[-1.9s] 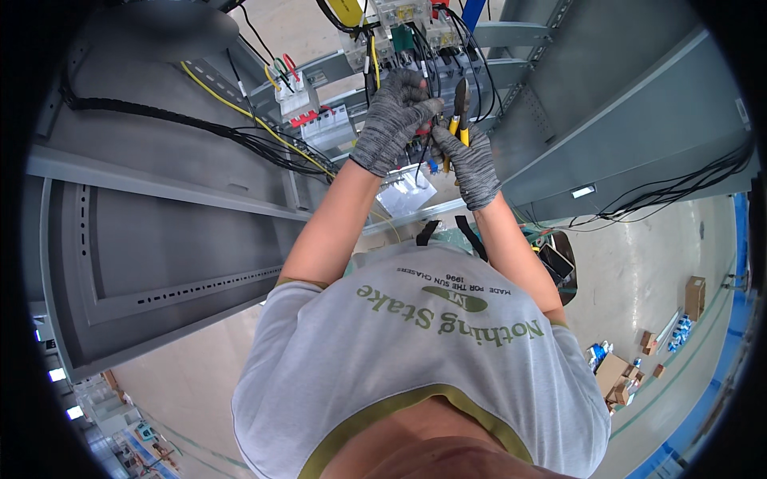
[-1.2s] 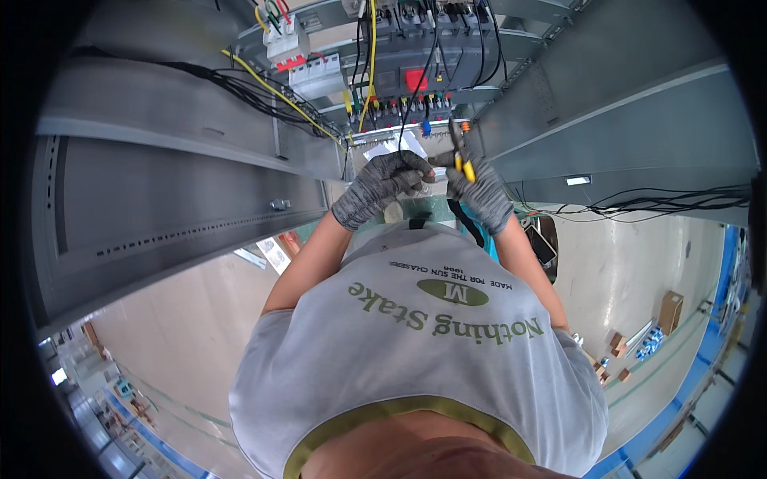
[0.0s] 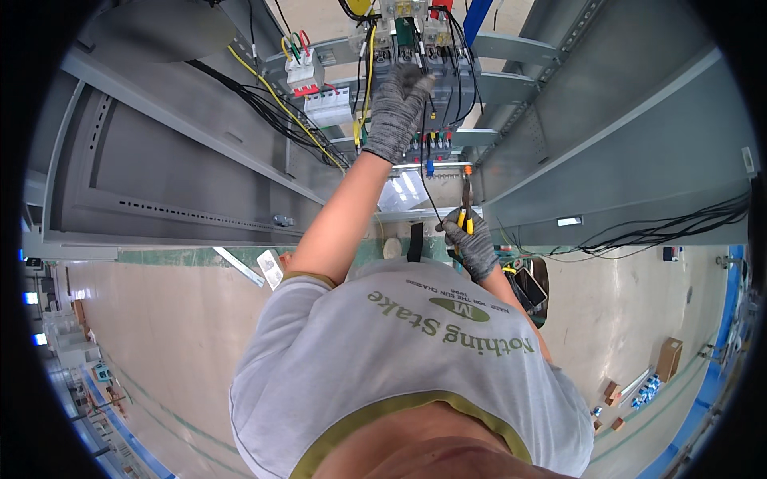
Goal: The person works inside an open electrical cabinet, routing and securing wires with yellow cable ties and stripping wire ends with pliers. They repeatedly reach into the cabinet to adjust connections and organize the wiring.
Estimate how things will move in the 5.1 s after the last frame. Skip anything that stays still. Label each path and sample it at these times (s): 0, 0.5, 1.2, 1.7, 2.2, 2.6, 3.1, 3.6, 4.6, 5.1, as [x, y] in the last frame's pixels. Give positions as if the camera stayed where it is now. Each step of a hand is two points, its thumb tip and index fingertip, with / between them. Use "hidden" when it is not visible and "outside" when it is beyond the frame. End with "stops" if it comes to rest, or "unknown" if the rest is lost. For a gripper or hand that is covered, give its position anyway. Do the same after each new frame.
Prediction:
yellow-handled cutting pliers: [466, 210] [467, 127] [465, 143] [466, 136] [460, 148] [459, 111] [449, 108] [455, 107] [459, 111] [533, 87]
black wires with white labels: [423, 132] [425, 108] [421, 119] [428, 104] [424, 84] [424, 84] [425, 81] [426, 77] [427, 83] [424, 75]
left hand: [434, 80]/[417, 72] [432, 79]/[433, 85] [438, 91]/[430, 92] [427, 90]/[431, 89] [393, 173]/[392, 165] [352, 208]/[347, 200] [430, 93]/[427, 80] [433, 96]/[432, 84] [432, 57]/[421, 40] [425, 114]/[429, 93]
right hand: [445, 224]/[448, 223] [440, 132]/[444, 126] [470, 153]/[469, 133] [478, 145]/[472, 129] [458, 160]/[459, 143] [440, 121]/[439, 114] [433, 108]/[435, 108] [431, 109]/[429, 110] [425, 114]/[426, 117] [504, 79]/[506, 83]

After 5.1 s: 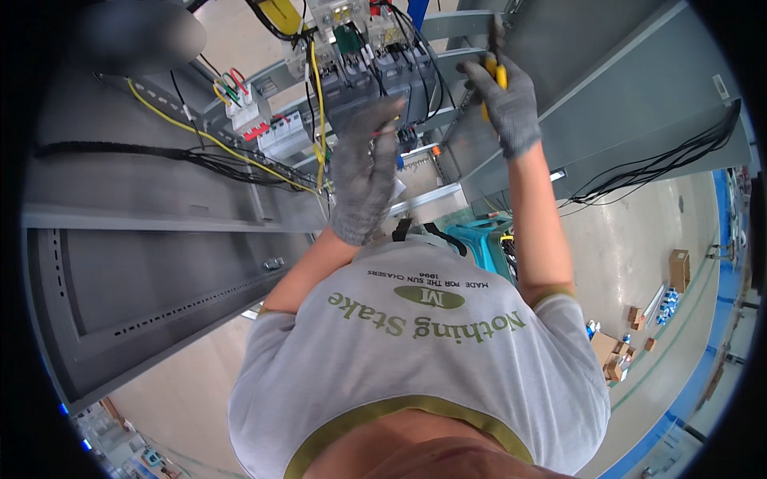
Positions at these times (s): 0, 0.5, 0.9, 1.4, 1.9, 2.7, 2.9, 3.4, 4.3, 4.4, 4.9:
yellow-handled cutting pliers: [496, 65] [427, 31] [461, 123] [464, 163] [462, 86] [445, 44] [427, 28] [437, 42] [416, 30] stops
bunch of black wires: [429, 74] [426, 90] [446, 106] [445, 111] [451, 142] [448, 128] [444, 114] [416, 86] [419, 92] [418, 94] [412, 95]
left hand: [395, 130]/[391, 105] [422, 98]/[432, 99] [420, 103]/[425, 96] [432, 201]/[436, 195] [435, 203]/[443, 214] [446, 161]/[454, 170] [451, 161]/[454, 165] [407, 97]/[398, 93] [413, 116]/[418, 115] [416, 115]/[420, 116] [409, 112]/[414, 110]
right hand: [464, 64]/[466, 66] [405, 56]/[414, 62] [450, 142]/[441, 139] [443, 187]/[439, 169] [428, 124]/[435, 96] [411, 83]/[420, 61] [399, 63]/[414, 43] [419, 63]/[422, 67] [390, 62]/[393, 59] [390, 64]/[394, 62] [390, 67]/[395, 55]

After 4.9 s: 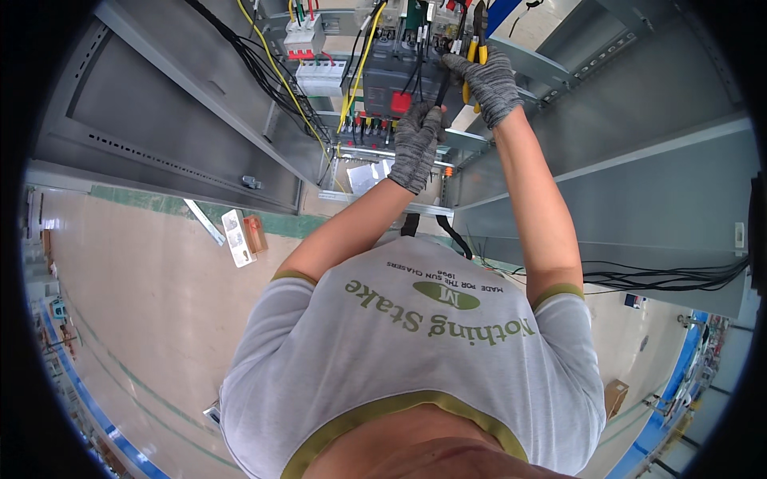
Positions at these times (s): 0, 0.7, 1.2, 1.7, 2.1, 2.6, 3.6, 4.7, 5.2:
yellow-handled cutting pliers: [478, 42] [485, 129] [484, 124] [483, 127] [488, 125] [482, 122] [476, 127] [479, 123] [443, 190]
bunch of black wires: [445, 86] [451, 83] [451, 83] [452, 83] [452, 81] [454, 81] [457, 77] stops
left hand: [438, 108]/[444, 110] [445, 113]/[449, 114] [443, 113]/[447, 113] [443, 114]/[447, 114] [440, 112]/[446, 115] [442, 112]/[448, 115] [439, 112]/[444, 115] [441, 110]/[443, 115] [277, 278]/[271, 275]
right hand: [442, 60]/[453, 54] [492, 141]/[491, 129] [503, 138]/[497, 118] [485, 139]/[485, 126] [499, 133]/[495, 117] [495, 133]/[489, 112] [483, 136]/[483, 122] [473, 133]/[477, 120] [429, 197]/[429, 185]

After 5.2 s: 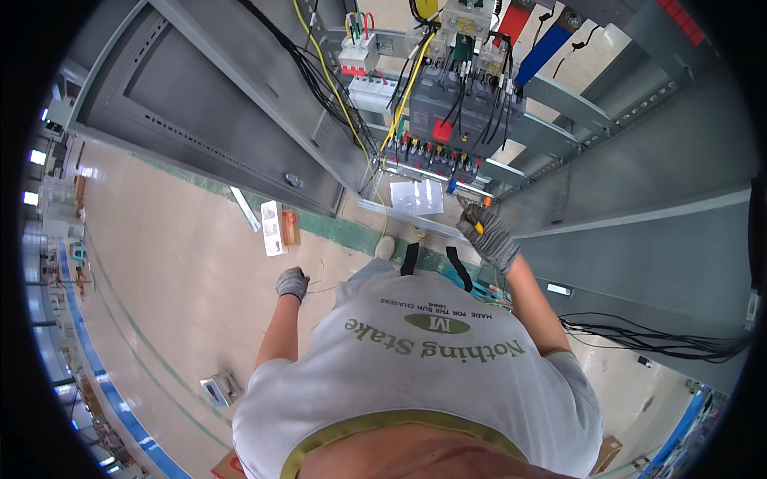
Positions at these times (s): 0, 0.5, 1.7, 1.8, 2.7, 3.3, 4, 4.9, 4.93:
yellow-handled cutting pliers: [473, 220] [448, 200] [419, 185] [391, 197] [457, 55] [463, 84] [461, 67] [481, 112] [482, 111]
yellow and black wire bunch: [407, 89] [419, 89] [422, 104] [418, 99] [409, 94] [420, 89] [424, 110] [428, 103] [427, 101]
left hand: [303, 273]/[298, 269] [420, 85]/[432, 83] [342, 195]/[349, 200] [350, 208]/[354, 211] [361, 214]/[365, 215] [420, 101]/[427, 97] [423, 143]/[433, 139] [422, 131]/[429, 130] [421, 132]/[429, 131]
right hand: [459, 225]/[462, 213] [429, 204]/[437, 190] [395, 185]/[401, 179] [370, 200]/[376, 195] [427, 54]/[447, 53] [429, 86]/[442, 79] [427, 79]/[455, 68] [450, 114]/[454, 112] [449, 114]/[454, 113]

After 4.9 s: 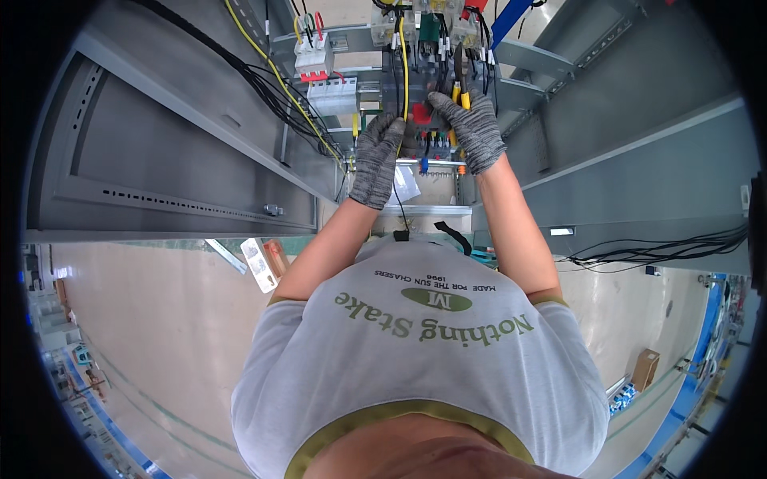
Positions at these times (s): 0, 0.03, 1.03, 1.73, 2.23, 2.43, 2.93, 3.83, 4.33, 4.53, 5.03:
yellow-handled cutting pliers: [460, 86] [461, 85] [452, 95] [455, 134] [447, 136] [448, 135] [446, 135] [433, 137] stops
left hand: [401, 120]/[408, 117] [402, 122]/[408, 118] [405, 129]/[413, 134] [400, 130]/[406, 130] [397, 129]/[404, 133] [395, 129]/[402, 132] [391, 127]/[399, 134] [380, 128]/[394, 133] stops
right hand: [431, 96]/[432, 92] [430, 96]/[432, 93] [431, 117]/[438, 114] [474, 147]/[470, 129] [464, 146]/[462, 127] [465, 146]/[459, 127] [447, 148]/[444, 128] [439, 150]/[437, 130] [437, 147]/[433, 123] [439, 145]/[433, 122] [423, 149]/[420, 129]

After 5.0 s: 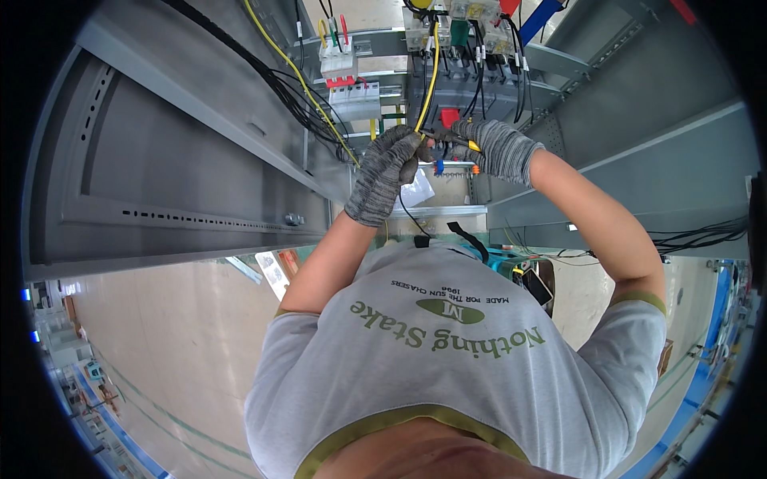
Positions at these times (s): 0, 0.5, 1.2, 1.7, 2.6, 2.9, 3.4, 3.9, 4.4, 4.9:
yellow-handled cutting pliers: [464, 143] [460, 147] [447, 149] [447, 130] [473, 263] [484, 274] [504, 321] [512, 318] [512, 306] [515, 313]
left hand: [416, 137]/[428, 140] [408, 135]/[420, 143] [395, 133]/[409, 147] [399, 130]/[415, 140] [320, 336]/[311, 333] [356, 293]/[351, 293] [376, 286]/[373, 286] [410, 266]/[409, 265] [383, 267]/[381, 267] [428, 278]/[426, 279]
right hand: [456, 155]/[450, 134] [463, 154]/[452, 133] [437, 155]/[434, 140] [440, 134]/[428, 119] [469, 275]/[473, 266] [481, 288]/[485, 270] [498, 332]/[505, 321] [510, 323]/[517, 315] [507, 316]/[516, 308] [514, 317]/[521, 311]

